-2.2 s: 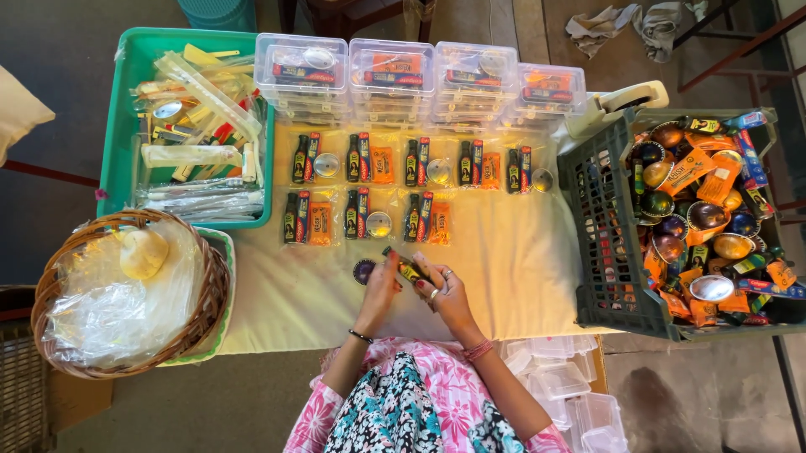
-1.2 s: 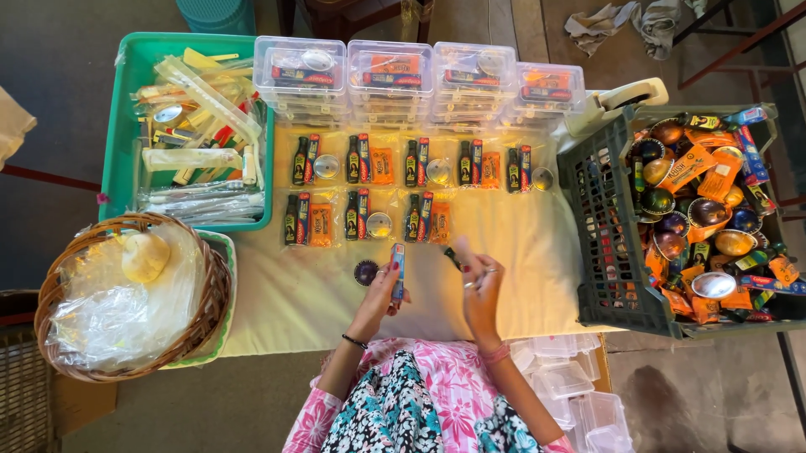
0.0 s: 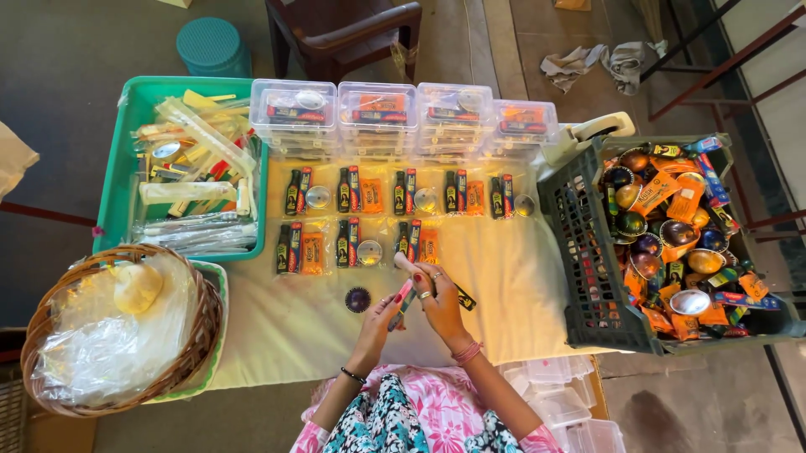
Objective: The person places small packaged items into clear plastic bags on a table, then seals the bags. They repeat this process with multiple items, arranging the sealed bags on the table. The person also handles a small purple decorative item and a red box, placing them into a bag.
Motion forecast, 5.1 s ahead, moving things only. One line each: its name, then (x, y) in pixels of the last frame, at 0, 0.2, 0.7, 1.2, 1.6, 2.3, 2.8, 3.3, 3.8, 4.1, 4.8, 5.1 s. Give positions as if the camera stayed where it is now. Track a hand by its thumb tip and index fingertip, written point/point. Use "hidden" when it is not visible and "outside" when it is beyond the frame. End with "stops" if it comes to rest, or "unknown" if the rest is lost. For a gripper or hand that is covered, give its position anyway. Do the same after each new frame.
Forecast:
small red and blue box: (402, 299) (407, 299) (396, 312) (400, 310) (401, 303) (392, 290) (389, 321) (376, 302) (382, 310) (397, 315) stops
small pinkish-beige wiping cloth: (407, 266) (420, 271) (399, 261) (406, 267) (400, 282) (379, 308) (398, 283) (376, 322) (389, 288) (397, 265) (400, 289) (402, 269)
left hand: (396, 300)/(406, 299) (393, 300)/(403, 293) (379, 291)/(399, 296) (390, 294)/(404, 290) (387, 296)/(397, 290) (381, 300)/(393, 302) (390, 301)/(400, 302) (367, 298)/(381, 297) (371, 295)/(384, 288) (386, 298)/(398, 295) (388, 296)/(400, 287) (383, 295)/(394, 292)
right hand: (417, 277)/(415, 267) (427, 278)/(422, 271) (405, 294)/(399, 274) (413, 290)/(405, 273) (412, 308)/(403, 296) (398, 322)/(392, 307) (411, 302)/(406, 288) (391, 333)/(383, 322) (398, 315)/(393, 298) (407, 293)/(402, 274) (407, 315)/(400, 305) (405, 294)/(402, 282)

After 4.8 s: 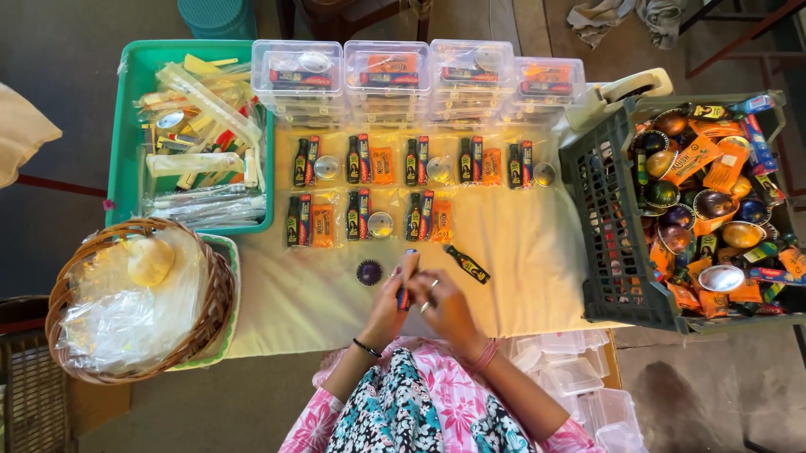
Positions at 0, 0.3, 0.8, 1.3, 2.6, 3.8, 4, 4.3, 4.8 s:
black and yellow bottle-shaped packet: (469, 266) (469, 266) (469, 266) (469, 266) (469, 266) (460, 256) (462, 257) (481, 254) (488, 272)
small red and blue box: (404, 287) (405, 288) (411, 288) (409, 294) (406, 303) (447, 252) (449, 261) (468, 255) (473, 269)
purple dome-shaped item with foil base: (369, 272) (369, 272) (369, 272) (369, 272) (369, 272) (375, 270) (374, 269) (377, 278) (389, 276)
small pinkish-beige wiping cloth: (411, 266) (413, 245) (419, 240) (420, 255) (418, 265) (457, 272) (462, 277) (475, 272) (408, 288)
left hand: (399, 271)/(412, 262) (394, 271)/(406, 267) (409, 277)/(417, 267) (408, 273)/(411, 260) (404, 274)/(410, 263) (394, 276)/(378, 256) (386, 283)/(375, 259) (388, 288)/(371, 267) (401, 274)/(414, 265)
right hand: (417, 292)/(411, 282) (416, 271)/(413, 259) (427, 264)/(424, 250) (423, 276)/(423, 264) (425, 283)/(424, 261) (455, 281)/(455, 269) (466, 280)/(467, 266) (472, 279)/(484, 264) (406, 304)/(414, 260)

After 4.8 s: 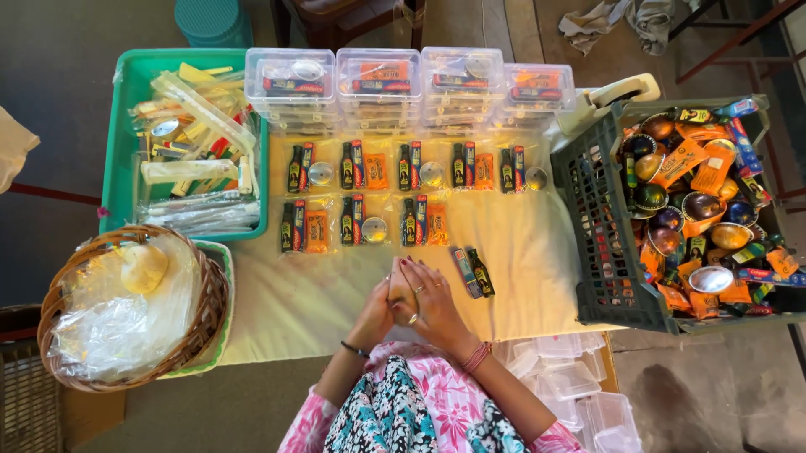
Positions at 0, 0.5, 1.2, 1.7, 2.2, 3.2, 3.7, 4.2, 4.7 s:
purple dome-shaped item with foil base: (382, 278) (397, 275) (398, 278) (402, 277) (405, 269) (413, 274) (409, 249) (402, 253) (404, 263)
small pinkish-beige wiping cloth: (401, 289) (409, 278) (402, 273) (406, 272) (397, 287) (426, 274) (418, 252) (413, 260) (414, 260)
left hand: (395, 276)/(408, 268) (384, 273)/(405, 265) (392, 276)/(404, 260) (397, 277)/(405, 255) (394, 277)/(403, 260) (397, 271)/(407, 254) (405, 254)/(414, 237) (393, 256)/(405, 242) (395, 264)/(405, 248)
right hand: (398, 305)/(406, 262) (416, 293)/(411, 263) (409, 295)/(400, 270) (416, 287)/(409, 270) (407, 299)/(398, 291) (427, 271)/(420, 258) (429, 267)/(424, 243) (424, 268)/(417, 254) (423, 262)/(417, 246)

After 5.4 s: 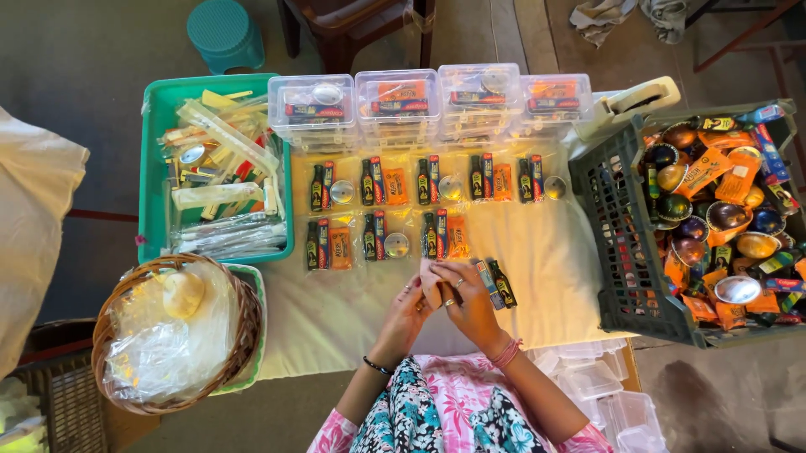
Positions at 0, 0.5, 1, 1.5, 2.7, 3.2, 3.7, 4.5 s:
small pinkish-beige wiping cloth: (432, 283) (443, 282) (420, 304) (431, 306) (428, 316) (429, 315) (429, 321) (436, 304)
right hand: (444, 288)/(432, 268) (450, 276)/(445, 266) (432, 308)/(424, 287) (431, 310)/(429, 290) (430, 327)/(424, 311) (428, 320)/(422, 307) (425, 326)/(418, 313) (438, 309)/(434, 292)

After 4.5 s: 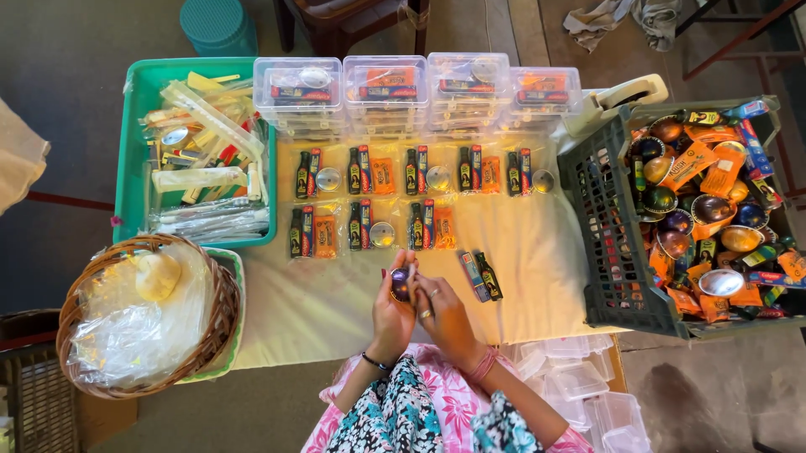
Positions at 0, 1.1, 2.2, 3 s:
purple dome-shaped item with foil base: (402, 284) hidden (422, 286) (401, 286)
small pinkish-beige wiping cloth: (417, 288) (418, 287) (441, 305) (411, 297)
left hand: (388, 272)/(405, 252) (401, 275)/(413, 255) (430, 288)/(413, 277) (391, 273)/(407, 278)
right hand: (418, 294)/(415, 276) (416, 285)/(416, 274) (440, 271)/(434, 282) (414, 299)/(413, 281)

